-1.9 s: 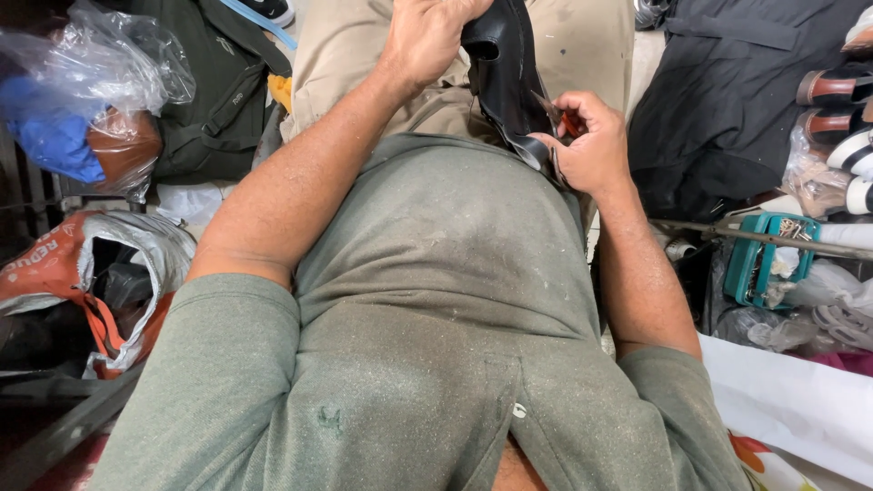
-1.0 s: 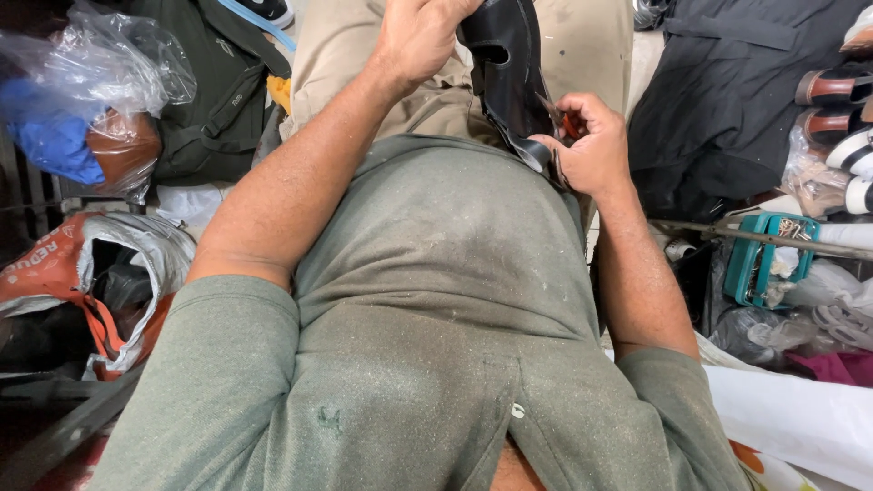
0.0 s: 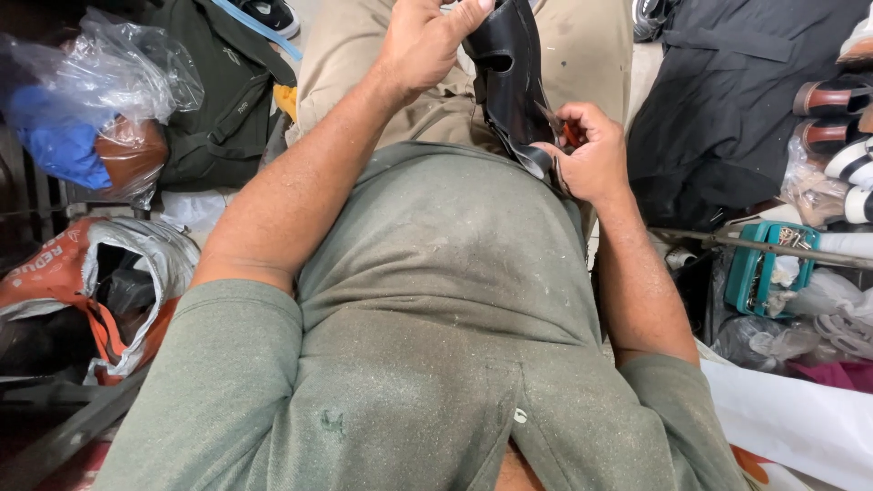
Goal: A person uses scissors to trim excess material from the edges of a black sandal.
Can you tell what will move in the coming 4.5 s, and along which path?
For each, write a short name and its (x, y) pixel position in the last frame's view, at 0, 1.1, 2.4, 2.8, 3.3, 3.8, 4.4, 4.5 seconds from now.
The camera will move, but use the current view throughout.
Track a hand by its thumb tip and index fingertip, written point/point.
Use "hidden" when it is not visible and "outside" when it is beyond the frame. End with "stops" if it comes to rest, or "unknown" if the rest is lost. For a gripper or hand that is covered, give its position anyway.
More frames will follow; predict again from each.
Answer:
black sandal: (510, 79) (537, 59) (477, 83) (477, 82) (478, 81) (478, 81) (482, 74) (479, 71)
red-handled scissors: (562, 131) (569, 135) (617, 140) (616, 130) (622, 115) (614, 116) stops
left hand: outside (570, 71)/outside (541, 94)/(536, 102) (544, 101)/(541, 100) (550, 103)/(547, 97) (554, 107)/(573, 102) (549, 102)/(550, 109) (553, 102)/(552, 104)
right hand: (530, 145)/(558, 123) (534, 147)/(565, 127) (600, 163)/(623, 137) (611, 150)/(629, 133) (656, 128)/(642, 124) (616, 138)/(613, 107) (615, 135)/(622, 122) (620, 135)/(616, 116)

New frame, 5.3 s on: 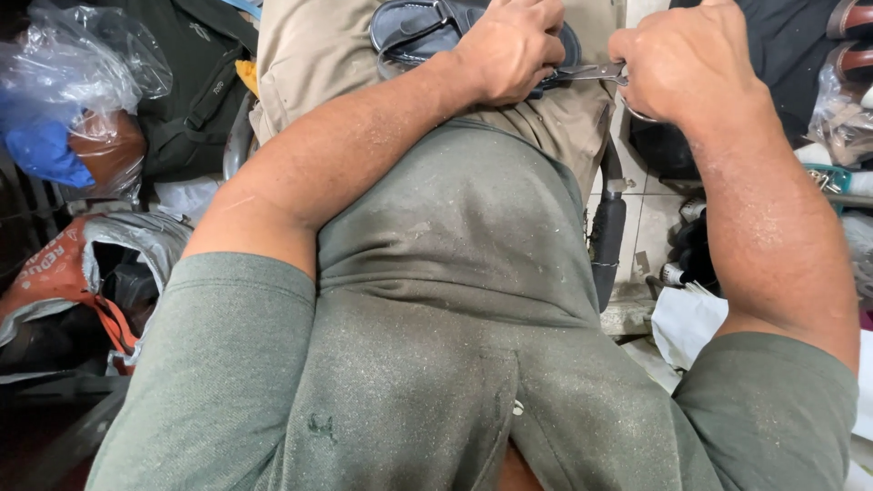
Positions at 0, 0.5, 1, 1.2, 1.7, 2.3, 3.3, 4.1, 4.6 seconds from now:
black sandal: (453, 34) (461, 33) (464, 29) (465, 29) (465, 30) (467, 29) (461, 33) (463, 36) (504, 47)
red-handled scissors: (607, 72) (605, 80) (590, 73) (595, 75) (599, 78) (594, 78) (614, 69) (597, 70) (593, 89)
left hand: (548, 68)/(550, 68) (543, 75)/(541, 66) (539, 72)/(538, 64) (538, 71)/(539, 68) (542, 73)/(543, 67) (545, 71)/(544, 65) (551, 81)/(534, 17) (532, 102)/(539, 25) (514, 105)/(538, 29)
right hand: (635, 80)/(627, 71) (631, 94)/(634, 75) (649, 70)/(636, 82) (642, 73)/(632, 76) (644, 80)/(631, 75) (642, 82)/(632, 76) (615, 86)/(635, 59) (605, 91)/(613, 68) (593, 101)/(601, 82)

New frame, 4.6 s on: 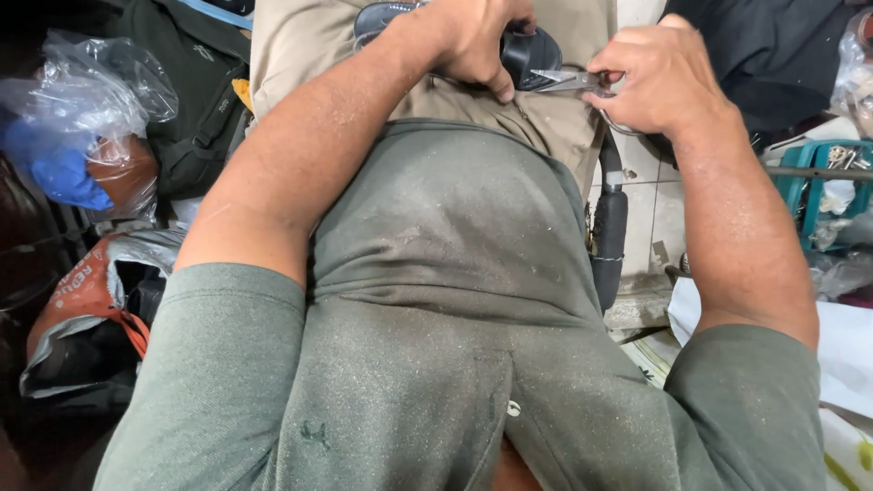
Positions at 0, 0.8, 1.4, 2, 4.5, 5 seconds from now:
black sandal: (491, 48) (472, 38) (449, 37) (448, 36) (461, 54) (451, 39)
red-handled scissors: (587, 82) (578, 60) (572, 49) (565, 55) (588, 47) (591, 54)
left hand: (504, 105)/(525, 26) (497, 90)/(512, 35) (494, 71)/(509, 27) (493, 69)/(504, 27) (504, 26)/(516, 1) (514, 22)/(508, 18)
right hand: (587, 94)/(594, 75) (609, 52)/(604, 60) (616, 46)/(598, 45) (591, 58)/(597, 65) (606, 70)/(608, 45) (603, 78)/(608, 50)

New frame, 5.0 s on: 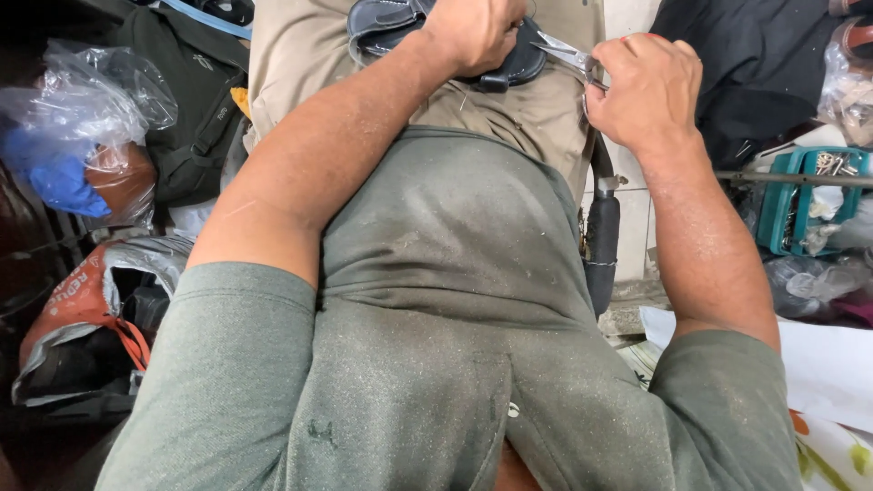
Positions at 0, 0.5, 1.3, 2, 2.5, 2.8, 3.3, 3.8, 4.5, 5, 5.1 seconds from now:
black sandal: (447, 48) (447, 64) (443, 71) (444, 71) (444, 69) (447, 71) stops
red-handled scissors: (584, 63) (592, 63) (562, 74) (553, 75) (622, 54) (627, 79) (607, 90) (595, 104) (568, 101) (561, 102) (558, 103)
left hand: (509, 32)/(503, 28) (511, 36)/(501, 43) (505, 45)/(489, 48) (508, 45)/(493, 53) (501, 61)/(486, 44) unknown
right hand: (597, 86)/(600, 59) (595, 85)/(605, 56) (577, 94)/(580, 73) (570, 95)/(586, 84) (589, 79)/(626, 49) (595, 98)/(627, 74) (579, 112)/(609, 88) (569, 125)/(593, 108) (542, 125)/(566, 101) (543, 114)/(565, 105) (541, 112)/(561, 106)

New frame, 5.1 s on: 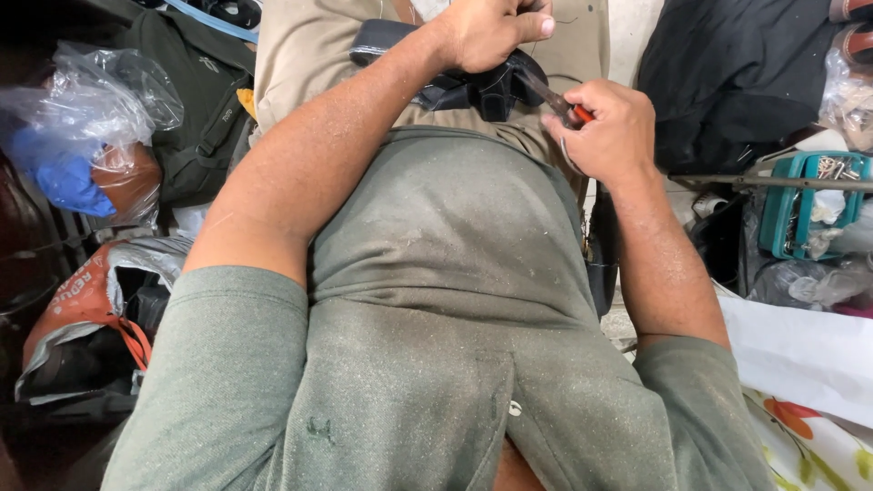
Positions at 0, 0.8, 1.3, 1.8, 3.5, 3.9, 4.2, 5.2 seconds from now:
red-handled scissors: (562, 106) (572, 101) (568, 96) (572, 92) (561, 79) (560, 80) (562, 80) (571, 72)
right hand: (545, 115)/(566, 109) (550, 115)/(575, 102) (555, 104)/(577, 90) (570, 95)/(582, 92) (542, 99)/(559, 74) (540, 101)/(558, 75) (542, 99)/(559, 74) (551, 88)/(568, 62)

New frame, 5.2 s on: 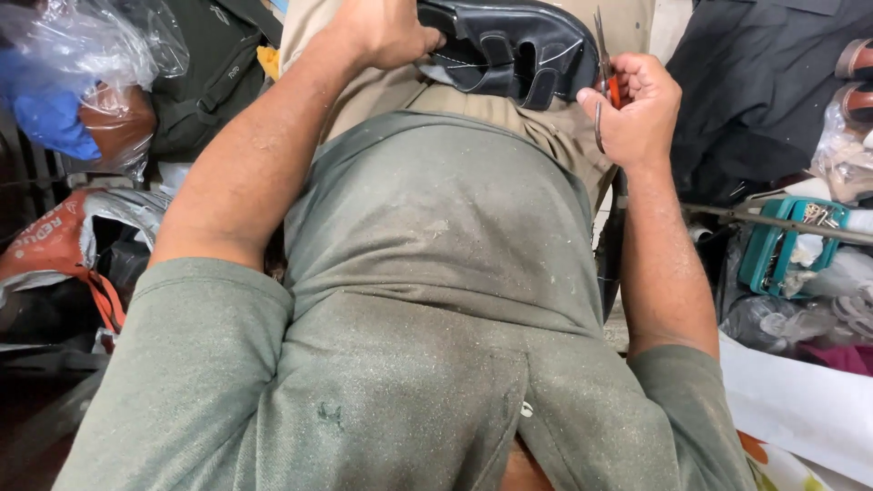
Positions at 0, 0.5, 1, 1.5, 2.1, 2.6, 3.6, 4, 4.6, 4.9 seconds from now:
black sandal: (498, 49) (507, 46) (518, 43) (507, 50) (503, 64) (507, 66) (501, 63) (500, 62) stops
red-handled scissors: (607, 79) (613, 81) (612, 80) (611, 79) (605, 82) (624, 59) (605, 67) stops
right hand: (584, 92)/(605, 68) (588, 93)/(611, 72) (589, 95)/(611, 73) (589, 94)/(611, 71) (581, 96)/(603, 71) (597, 73)/(623, 46) (581, 82)/(603, 55) stops

